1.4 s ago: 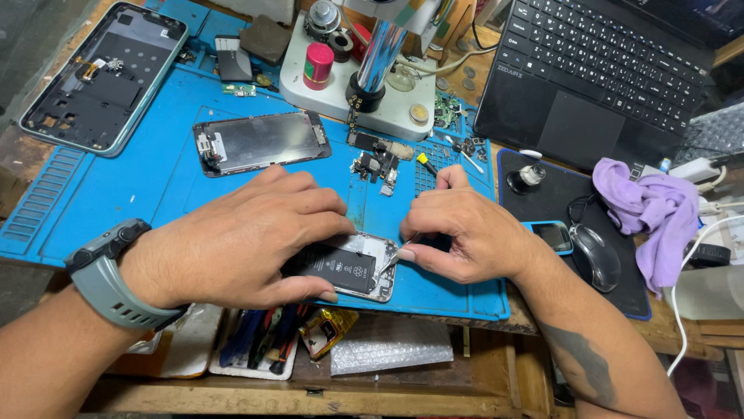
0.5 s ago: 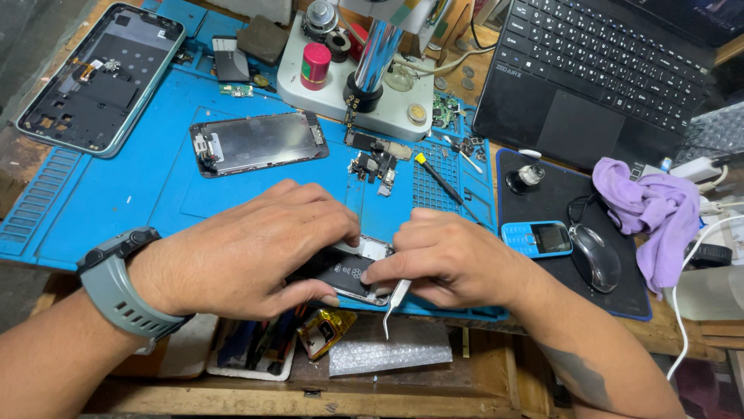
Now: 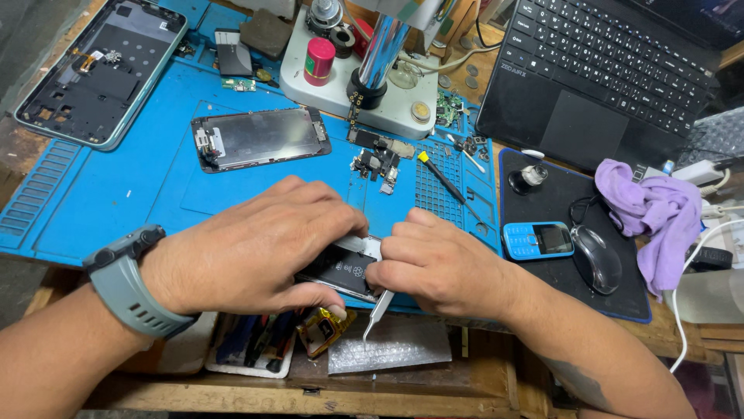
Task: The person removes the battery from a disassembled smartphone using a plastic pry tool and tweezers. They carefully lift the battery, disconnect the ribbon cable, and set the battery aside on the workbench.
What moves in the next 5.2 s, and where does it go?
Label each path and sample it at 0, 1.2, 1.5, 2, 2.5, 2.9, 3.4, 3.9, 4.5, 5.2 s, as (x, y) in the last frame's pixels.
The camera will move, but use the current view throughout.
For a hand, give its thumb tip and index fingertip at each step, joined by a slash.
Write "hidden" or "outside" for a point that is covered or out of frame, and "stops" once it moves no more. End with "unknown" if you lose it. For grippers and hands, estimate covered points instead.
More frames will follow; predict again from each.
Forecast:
opened silver phone chassis with black battery: (337, 268) (325, 283) (326, 285) (325, 283) (324, 284) (325, 284) (328, 287) (330, 282) (336, 277) (324, 199)
curved metal tweezers: (381, 305) (373, 317) (377, 325) (393, 336) (387, 343) (400, 334) (415, 314) (434, 316) (444, 282) (420, 246)
left hand: (337, 310)/(361, 232) (322, 322)/(351, 254) (331, 328)/(359, 262) (330, 324)/(358, 260) (326, 325)/(354, 258) (328, 328)/(354, 259) (331, 327)/(355, 264) (323, 328)/(355, 249) (332, 322)/(357, 241) (339, 228)/(326, 138)
right hand: (394, 285)/(374, 281) (397, 303)/(371, 290) (392, 306)/(364, 299) (381, 313)/(358, 302) (383, 319)/(379, 317) (408, 308)/(394, 304) (427, 291)/(410, 286) (422, 309)/(406, 308) (423, 265)/(411, 261) (413, 269)/(422, 230)

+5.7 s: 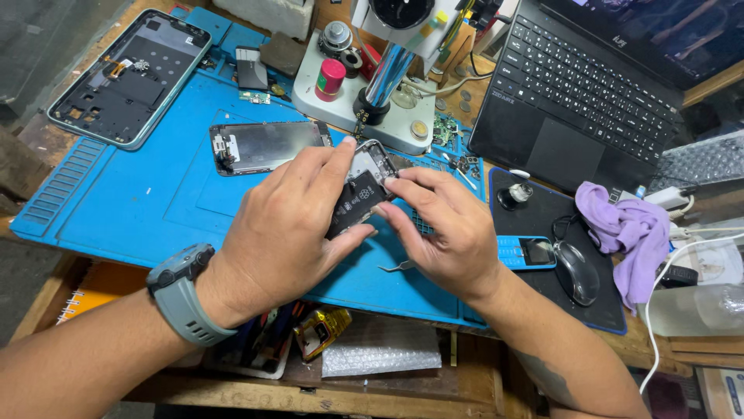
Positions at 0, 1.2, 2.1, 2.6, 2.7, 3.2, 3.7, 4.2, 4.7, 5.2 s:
opened silver phone chassis with black battery: (353, 200) (381, 209) (380, 221) (371, 223) (363, 219) (346, 236) (330, 250) (332, 263) stops
curved metal tweezers: (403, 265) (403, 265) (403, 265) (403, 265) (403, 265) (419, 259) (420, 229) (404, 241) (398, 244) (389, 247)
left hand: (367, 234)/(351, 137) (375, 206)/(404, 173) (372, 204)/(404, 181) (349, 195)/(391, 200) (341, 185)/(388, 200) (358, 226)/(381, 219) (328, 273)/(349, 222) (335, 300)/(356, 232) stops
right hand: (380, 209)/(390, 182) (409, 188)/(415, 183) (480, 154)/(478, 155) (455, 221)/(437, 207) (449, 224)/(432, 210) (427, 272)/(430, 257) (434, 240)/(426, 216) (410, 254)/(403, 238) (407, 256)/(400, 240) (401, 258)/(396, 243)

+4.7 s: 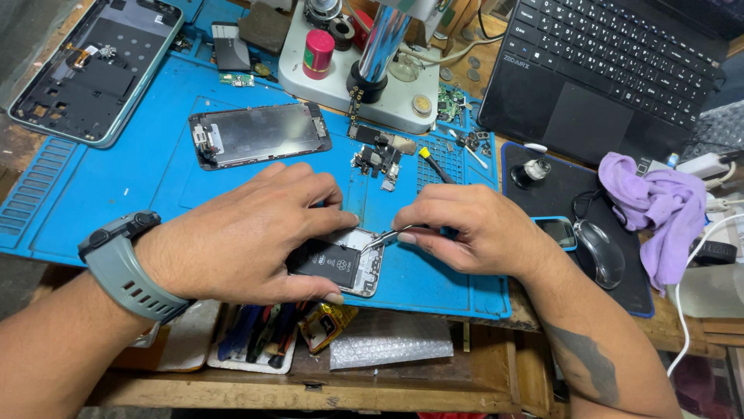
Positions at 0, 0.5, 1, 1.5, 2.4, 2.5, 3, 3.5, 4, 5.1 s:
opened silver phone chassis with black battery: (323, 260) (321, 261) (321, 261) (321, 262) (328, 268) (328, 269) (332, 272) (335, 274) (332, 270) (339, 272)
curved metal tweezers: (395, 234) (386, 238) (385, 241) (387, 235) (382, 243) (381, 243) (384, 241) (387, 238) (382, 242) (381, 243)
left hand: (330, 296)/(351, 223) (331, 296)/(354, 223) (331, 297)/(355, 223) (327, 299)/(346, 229) (331, 300)/(352, 258) (331, 301)/(350, 261) (334, 302)/(353, 270) (333, 301)/(351, 275) (335, 300)/(358, 256) (346, 297)/(338, 269)

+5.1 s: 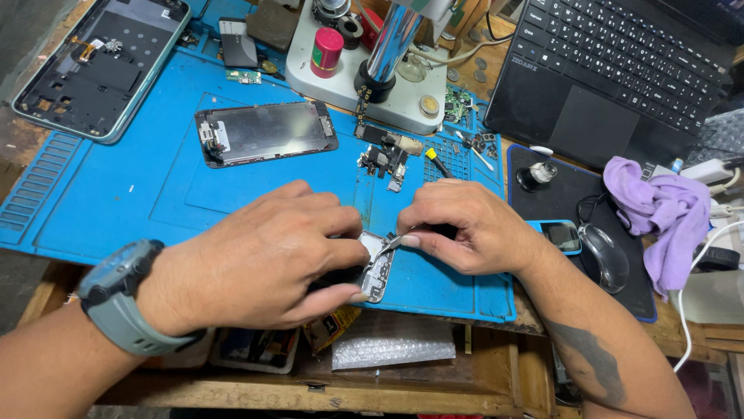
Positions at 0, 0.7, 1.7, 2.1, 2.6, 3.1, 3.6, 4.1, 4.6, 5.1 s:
opened silver phone chassis with black battery: (346, 272) (301, 232) (299, 232) (301, 231) (299, 229) (352, 272) (344, 271) (344, 274) stops
curved metal tweezers: (391, 244) (404, 241) (481, 216) stops
black screwdriver with yellow cap: (443, 168) (443, 168) (443, 168) (443, 168) (443, 168) (443, 168) (443, 168) (443, 168) (448, 190) (437, 185)
left hand: (353, 298)/(345, 269) (352, 284)/(364, 268) (364, 273)/(364, 258) (368, 274)/(369, 256) (370, 274)/(366, 257) (376, 337)/(383, 222) (360, 326)/(347, 242) (358, 327)/(354, 239) (347, 346)/(357, 241) (354, 336)/(362, 238)
right hand: (408, 245)/(403, 230) (412, 242)/(406, 228) (400, 282)/(394, 236) (395, 291)/(386, 246) (381, 282)/(376, 262) (374, 274)/(376, 270) (383, 271)/(378, 273) (398, 272)/(387, 279) (400, 279)/(395, 284) (407, 279)/(393, 290)

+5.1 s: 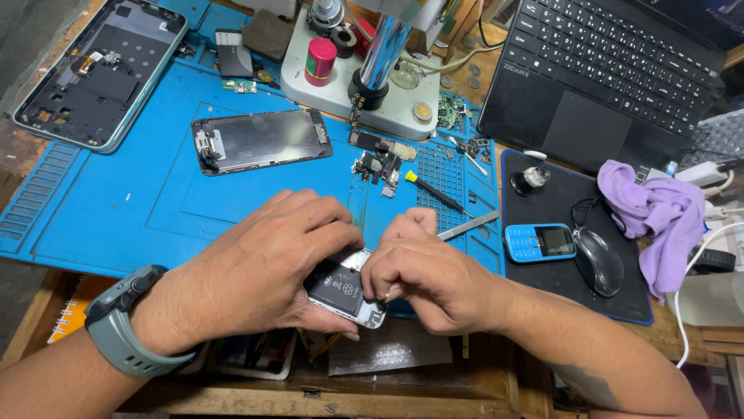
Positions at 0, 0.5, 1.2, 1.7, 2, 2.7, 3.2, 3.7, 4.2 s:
opened silver phone chassis with black battery: (337, 285) (339, 282) (334, 276) (327, 264) (323, 256) (317, 243) (334, 241) stops
white stretchy battery adhesive strip: hidden (383, 291) (382, 280) (395, 268) (506, 205) hidden hidden hidden hidden
left hand: (349, 342)/(356, 245) (350, 335)/(355, 240) (343, 325)/(347, 232) (337, 304)/(334, 223) (339, 297)/(327, 217) (335, 280)/(321, 203) (340, 279)/(327, 204) (343, 278)/(317, 210) (340, 269)/(325, 199)
right hand: (402, 284)/(387, 296) (407, 279)/(391, 287) (420, 272)/(414, 282) (432, 256)/(444, 263) (499, 202)/(502, 205) (407, 233)/(402, 215) (370, 248)/(362, 226) (367, 250)/(360, 226) (374, 239)/(372, 225)

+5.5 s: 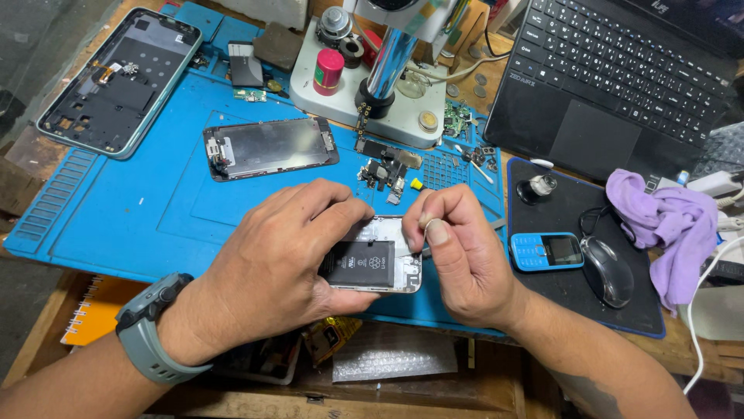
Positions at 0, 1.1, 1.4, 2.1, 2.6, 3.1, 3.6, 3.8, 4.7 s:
opened silver phone chassis with black battery: (355, 256) (352, 251) (350, 248) (347, 242) (347, 243) (348, 243) (344, 238) (340, 235) (333, 232)
white stretchy battery adhesive strip: (409, 250) (424, 231) (421, 236) (397, 234) (399, 234) (407, 235) (411, 227) (415, 222) (451, 208)
left hand: (371, 298)/(364, 215) (360, 294)/(355, 209) (357, 288)/(353, 208) (349, 278)/(345, 205) (347, 277)/(344, 203) (349, 280)/(344, 205) (343, 275)/(340, 199) (340, 271)/(335, 195) (338, 273)/(330, 194)
right hand: (432, 231)/(425, 227) (486, 194)/(475, 197) (506, 186)/(494, 181) (425, 231)/(432, 223) (430, 247)/(421, 212) (401, 251)/(458, 246) (422, 232)/(490, 249) (438, 227)/(505, 249) (510, 198)/(580, 230)

